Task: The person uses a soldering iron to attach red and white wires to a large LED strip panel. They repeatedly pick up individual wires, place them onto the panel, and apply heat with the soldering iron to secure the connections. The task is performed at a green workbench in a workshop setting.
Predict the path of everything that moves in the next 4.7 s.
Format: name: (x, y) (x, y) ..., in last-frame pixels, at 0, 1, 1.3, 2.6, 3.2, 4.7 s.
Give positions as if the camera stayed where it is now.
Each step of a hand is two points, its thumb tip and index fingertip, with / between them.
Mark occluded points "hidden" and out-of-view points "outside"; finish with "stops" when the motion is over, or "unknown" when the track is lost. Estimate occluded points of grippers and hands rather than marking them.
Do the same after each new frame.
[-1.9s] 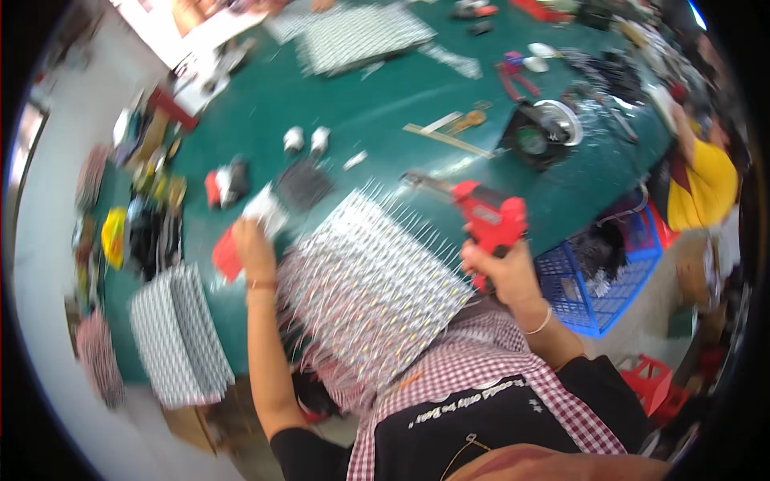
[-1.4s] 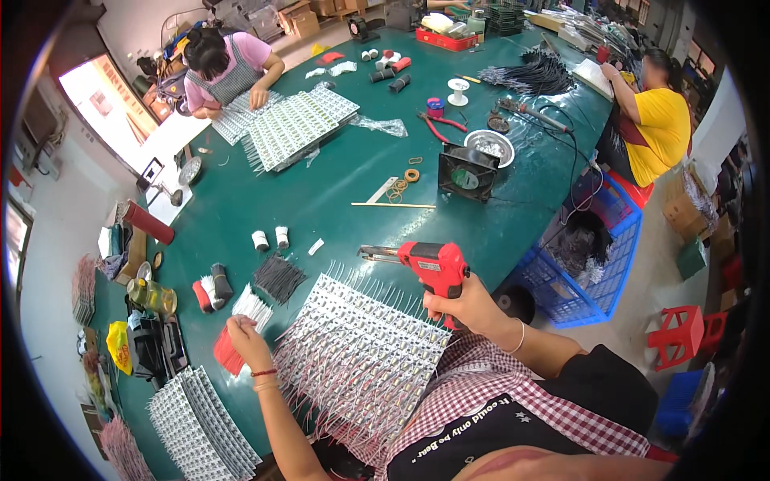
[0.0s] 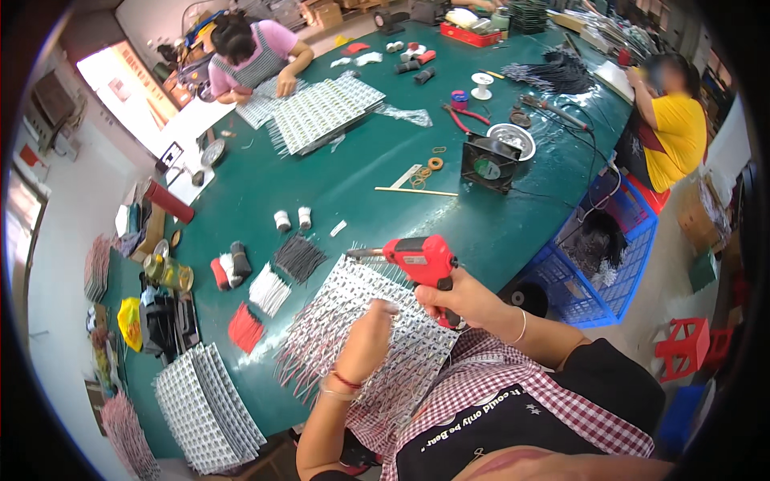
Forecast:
red soldering gun: (417, 261) (414, 292) (417, 292) (421, 278) (421, 281) (425, 299)
small bunch of white wires: (392, 310) (410, 325) (411, 323) (416, 326) (423, 326) (420, 331)
left hand: (386, 313)/(390, 311) (413, 330)/(408, 330) (412, 330)/(408, 329) (412, 331)/(414, 327) (423, 332)/(425, 330) (421, 336)/(418, 332)
right hand: (416, 292)/(416, 292) (415, 325)/(416, 308) (418, 324)/(419, 310) (420, 317)/(419, 305) (424, 317)/(422, 307) (424, 330)/(426, 317)

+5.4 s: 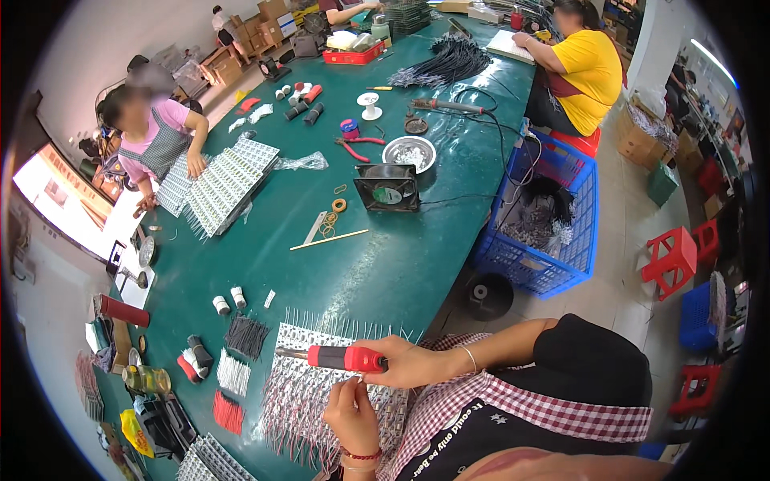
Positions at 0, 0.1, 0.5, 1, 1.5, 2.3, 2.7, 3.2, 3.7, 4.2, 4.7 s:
red soldering gun: (340, 358) (339, 358) (349, 340) (354, 335) (364, 286) (324, 322) (328, 325) (331, 323) (328, 324) (329, 321) (340, 319)
small bunch of white wires: (361, 378) (358, 379) (361, 380) (364, 378) (279, 369) (280, 353) (280, 355) (280, 353) (280, 354) (284, 356) (287, 358)
left hand: (359, 385)/(357, 380) (356, 385)/(355, 380) (360, 385)/(358, 382) (358, 380)/(359, 382) (277, 375)/(274, 371) (285, 371)/(280, 360) stops
right hand: (367, 377)/(348, 357) (362, 378)/(348, 358) (366, 378)/(362, 369) (367, 370)/(365, 364) (371, 302)/(364, 300) (332, 345)/(336, 338) (334, 347)/(338, 339) (337, 343)/(338, 338) (334, 348)/(337, 339) (337, 343)/(339, 339) (347, 343)/(355, 343)

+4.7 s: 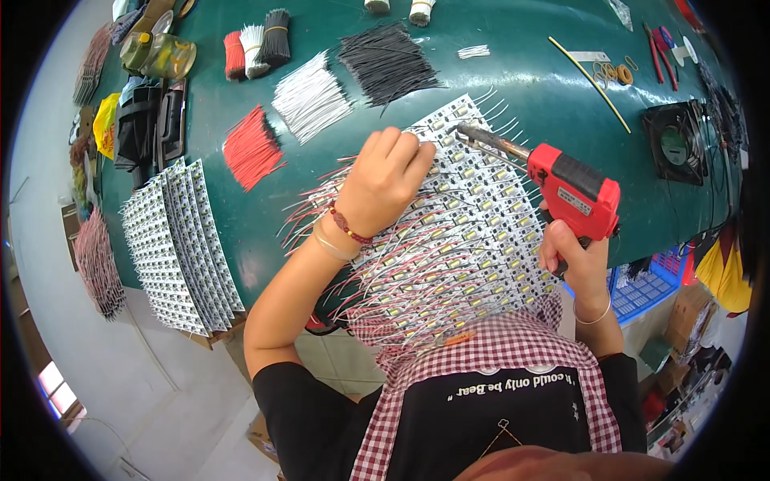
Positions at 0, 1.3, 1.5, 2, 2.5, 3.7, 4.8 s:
red soldering gun: (568, 190) (565, 214) (562, 218) (575, 220) (572, 232) (565, 237) (564, 239)
small bunch of white wires: (433, 142) (446, 158) (446, 157) (445, 156) (456, 174) stops
left hand: (416, 165)/(431, 148) (427, 183)/(444, 164) (426, 182)/(444, 164) (427, 181)/(441, 164) (439, 196)/(455, 179) stops
right hand: (549, 224)/(549, 228) (547, 250)/(545, 235) (543, 250)/(542, 234) (551, 257)/(552, 248) (555, 265)/(551, 268) (544, 272)/(543, 261) (550, 266)/(545, 285)

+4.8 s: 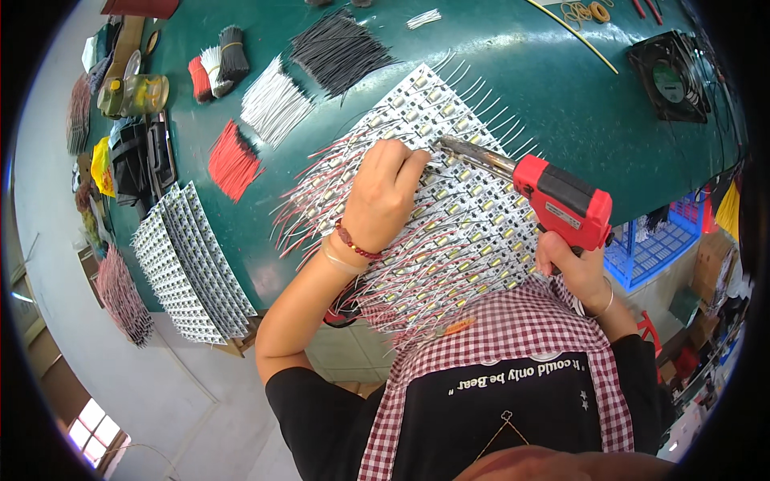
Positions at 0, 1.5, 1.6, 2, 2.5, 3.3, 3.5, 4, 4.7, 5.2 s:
red soldering gun: (557, 200) (557, 200) (557, 200) (555, 200) (566, 201) (566, 215) (564, 218) (568, 220) (579, 223) (583, 230)
small bunch of white wires: (428, 149) (429, 149) (429, 149) (430, 149) (430, 151) (440, 161) (439, 162) (440, 162) (441, 163) (433, 168)
left hand: (412, 175)/(424, 157) (405, 173)/(424, 157) (405, 173)/(423, 157) (403, 170)/(425, 155) (402, 170)/(426, 154) (420, 186)/(437, 166) (419, 187)/(436, 167) (420, 187)/(436, 168) (423, 186)/(436, 167) (414, 194)/(432, 172)
right hand: (545, 231)/(544, 253) (546, 231)/(547, 257) (546, 231)/(547, 257) (543, 231)/(545, 256) (543, 240)/(540, 225) (553, 249)/(540, 240) (548, 251)/(542, 251) (545, 259)/(544, 252) (556, 257)/(551, 247) (563, 262)/(554, 237)

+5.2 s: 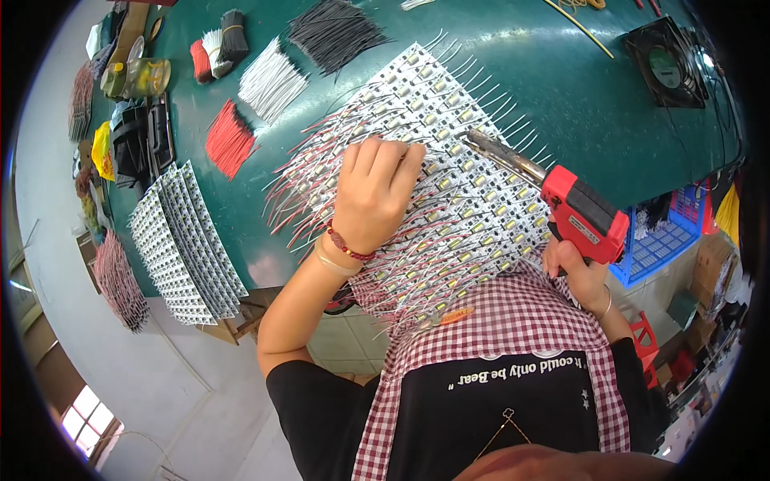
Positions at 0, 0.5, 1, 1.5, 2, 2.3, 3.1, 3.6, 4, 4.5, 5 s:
red soldering gun: (579, 212) (568, 221) (568, 223) (579, 222) (590, 210) (568, 219) (577, 203) (586, 209) (598, 209) (574, 219) (577, 223)
small bunch of white wires: (423, 144) (443, 155) (442, 157) (444, 156) (473, 223) (521, 253) (519, 251) (524, 260) (465, 200) (450, 165) (448, 163)
left hand: (405, 170)/(422, 147) (423, 181)/(437, 159) (423, 184)/(437, 162) (426, 183)/(438, 163) (456, 223)/(465, 215) (510, 261)/(512, 255) (510, 261)/(509, 256) (506, 261)/(508, 258) (451, 214)/(460, 206) (430, 188)/(447, 172) (428, 184)/(444, 170)
right hand: (558, 244)/(549, 220) (544, 256)/(542, 255) (542, 265)/(538, 251) (553, 256)/(548, 240) (538, 254)/(541, 227) (521, 260)/(524, 247) (522, 258)/(535, 208) (535, 257)/(540, 215) (562, 245)/(561, 204) (552, 249)/(550, 248) (549, 252)/(548, 239)

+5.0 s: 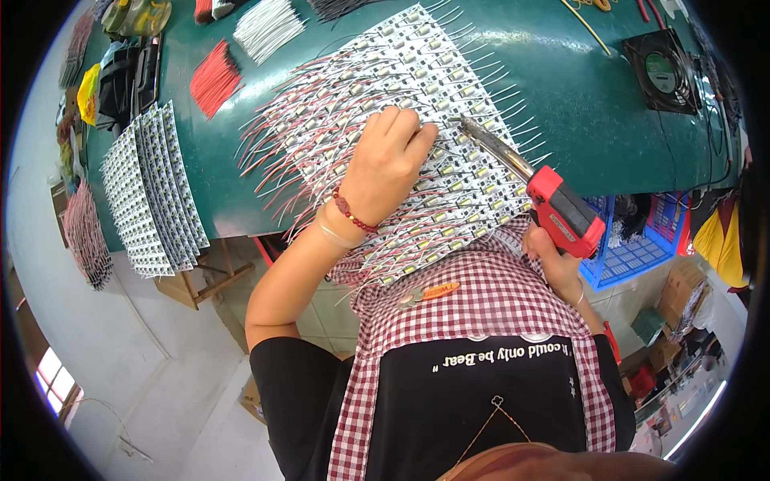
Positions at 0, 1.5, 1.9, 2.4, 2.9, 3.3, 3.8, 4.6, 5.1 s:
red soldering gun: (561, 208) (559, 228) (569, 229) (565, 239) (555, 241) (558, 242) (563, 242) (558, 247) (557, 247)
small bunch of white wires: (437, 124) (449, 142) (451, 142) (458, 155) (459, 156) (458, 154) (456, 153) (464, 166) (464, 164)
left hand: (414, 143)/(432, 130) (427, 161)/(445, 146) (429, 160)/(444, 145) (435, 177)/(452, 159) (436, 175)/(455, 159) (437, 173)/(455, 157) (436, 175)/(451, 156) (443, 191)/(457, 170) (444, 189)/(460, 167)
right hand: (530, 233)/(529, 220) (523, 256)/(523, 245) (535, 250)/(533, 232) (534, 259)/(529, 262) (521, 263)/(521, 256) (522, 264)/(521, 259) (529, 261)/(526, 263) (524, 268)/(523, 266) (522, 267)/(523, 262)

